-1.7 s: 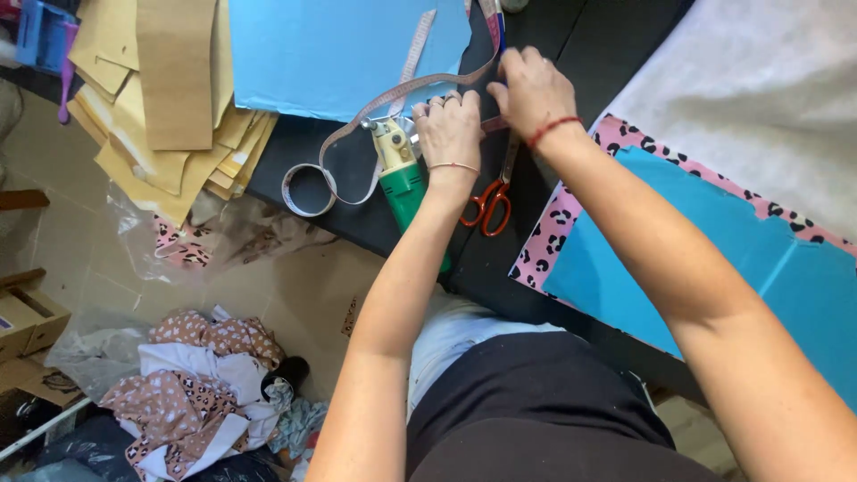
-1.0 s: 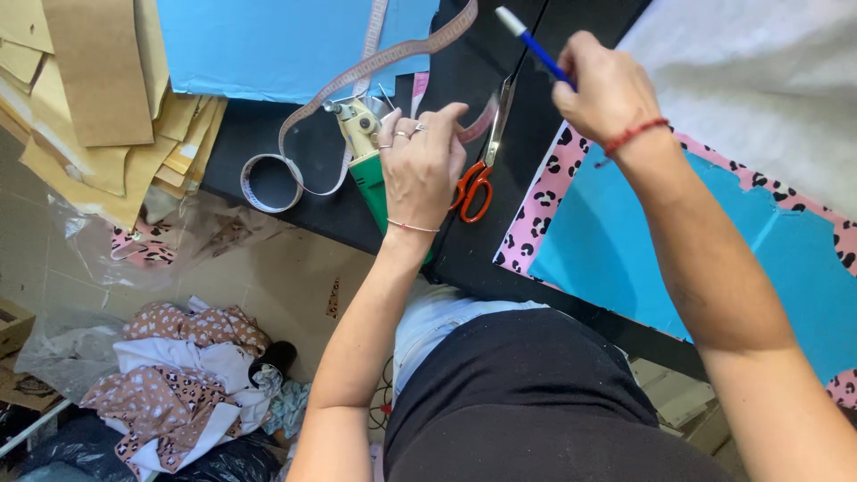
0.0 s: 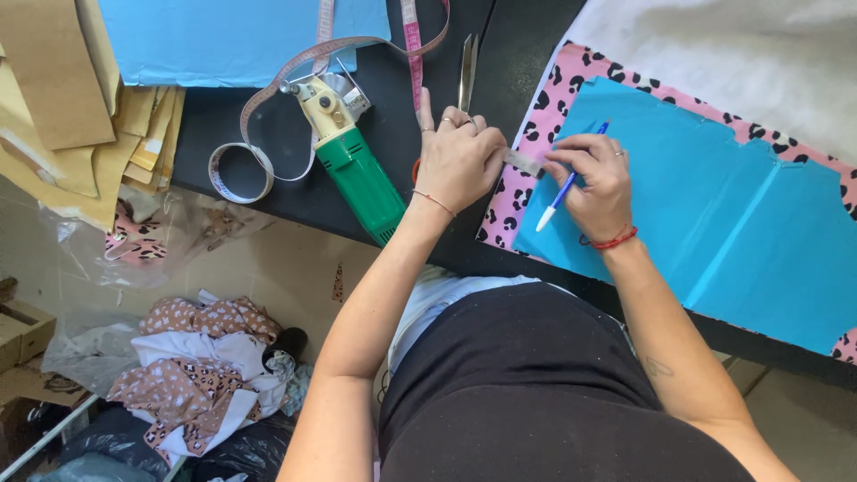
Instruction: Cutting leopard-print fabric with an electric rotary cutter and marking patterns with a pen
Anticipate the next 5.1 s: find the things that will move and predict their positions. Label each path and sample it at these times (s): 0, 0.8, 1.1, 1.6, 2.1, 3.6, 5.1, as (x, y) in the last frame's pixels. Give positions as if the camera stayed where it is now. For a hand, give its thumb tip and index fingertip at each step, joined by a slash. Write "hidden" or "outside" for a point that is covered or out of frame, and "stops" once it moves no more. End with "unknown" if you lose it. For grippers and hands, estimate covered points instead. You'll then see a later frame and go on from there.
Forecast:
blue and white pen: (572, 177) (572, 188) (572, 188) (703, 186) (733, 147) (714, 138) outside
pink and white measuring tape: (362, 42) (370, 43) (368, 43) (371, 40) (372, 40) (375, 38) (385, 50)
turquoise paper pattern with center crease: (710, 214) (710, 214) (710, 214) (710, 214) (712, 222) (734, 218) (798, 263)
left hand: (503, 145)/(497, 147) (493, 136)/(486, 142) (511, 136)/(512, 143) (517, 159)/(533, 151) (519, 160)/(535, 154) (544, 185)/(540, 154) (740, 301)/(788, 264)
right hand: (543, 160)/(546, 157) (538, 185)/(532, 164) (539, 184)/(533, 165) (676, 166)/(696, 145) (687, 128)/(725, 120) (704, 116)/(715, 119) (856, 312)/outside

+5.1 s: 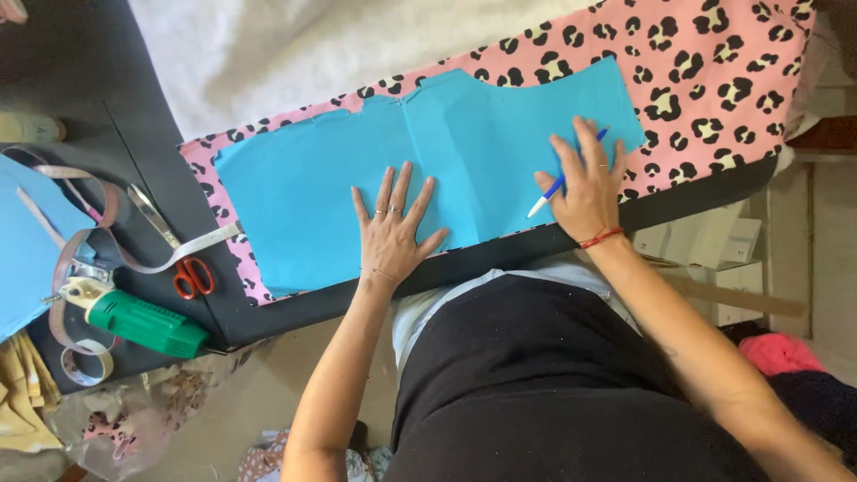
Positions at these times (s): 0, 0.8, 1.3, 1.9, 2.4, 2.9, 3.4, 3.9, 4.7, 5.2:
blue and white pen: (565, 174) (609, 163) (608, 161) (511, 64) (265, 130) (376, 109) (507, 72) (516, 69) (605, 90) (685, 85)
left hand: (447, 226)/(436, 178) (412, 225)/(359, 183) (345, 238)/(293, 214) (322, 189)/(221, 149) (329, 193)/(202, 155) (324, 201)/(210, 151) (404, 157)/(408, 122) (456, 187)/(457, 104) (438, 158)/(467, 94) (579, 162)/(603, 123)
right hand: (535, 171)/(552, 138) (580, 152)/(596, 123) (572, 152)/(591, 119) (488, 65)/(476, 62) (211, 142)/(208, 138) (320, 109)/(322, 107) (444, 67)/(450, 68) (464, 60)/(465, 67) (566, 76)/(559, 81) (653, 62)/(648, 55)

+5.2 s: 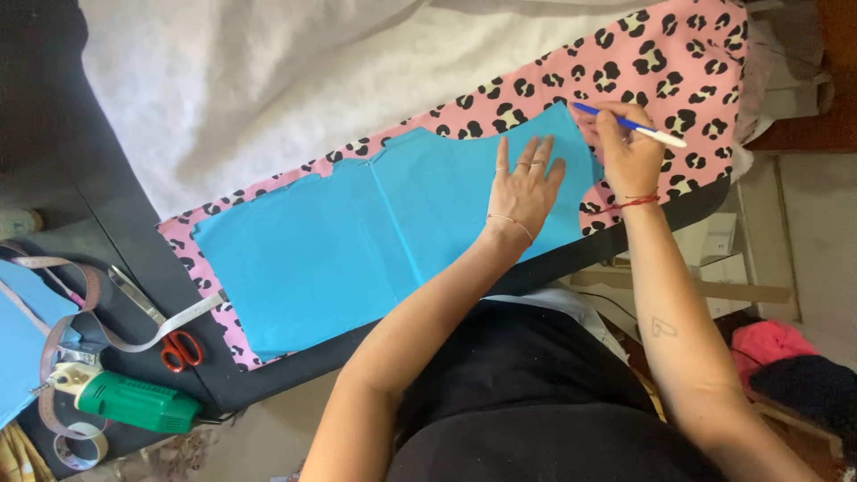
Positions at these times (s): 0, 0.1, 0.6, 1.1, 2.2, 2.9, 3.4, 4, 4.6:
blue and white pen: (628, 125) (618, 131) (652, 212) (620, 238) (677, 155) stops
turquoise paper pattern with center crease: (391, 228) (391, 228) (391, 228) (391, 228) (350, 244) (415, 244) outside (621, 422) (621, 422)
left hand: (542, 199)/(559, 163) (560, 195)/(567, 153) (565, 210)/(586, 170) (574, 238)/(610, 162) (321, 330)/(320, 317) (376, 362)/(388, 358) (546, 419)/(553, 408) outside/(556, 472) (375, 481)/(375, 464)
right hand: (592, 112)/(587, 106) (594, 119)/(590, 110) (632, 190)/(627, 184) (611, 210)/(606, 201) (485, 220)/(481, 208) (487, 293)/(497, 286) outside (569, 434)/(569, 427) (332, 426)/(324, 417)

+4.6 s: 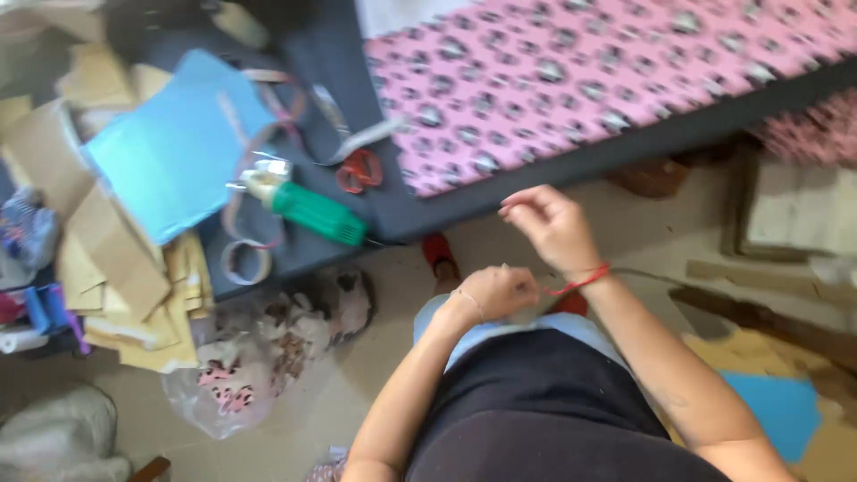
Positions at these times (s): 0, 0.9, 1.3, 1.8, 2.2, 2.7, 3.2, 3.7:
pink and white measuring tape: (279, 127) (279, 127) (275, 143) (268, 137) (301, 136) stops
green electric rotary cutter: (305, 208) (281, 186) (505, 127) (856, 144) outside outside (855, 79) (839, 45)
left hand: (538, 298)/(531, 293) (209, 271)/(222, 273) (352, 149)/(340, 118) (311, 163)/(262, 130) (715, 81)/(740, 44) (729, 77)/(755, 49) (717, 51)/(731, 12) (707, 51)/(726, 19)
right hand: (513, 209)/(506, 199) (291, 216)/(285, 169) (489, 142)/(482, 125) (835, 145)/(844, 136) outside outside (829, 64)/(837, 67) outside/(831, 29)

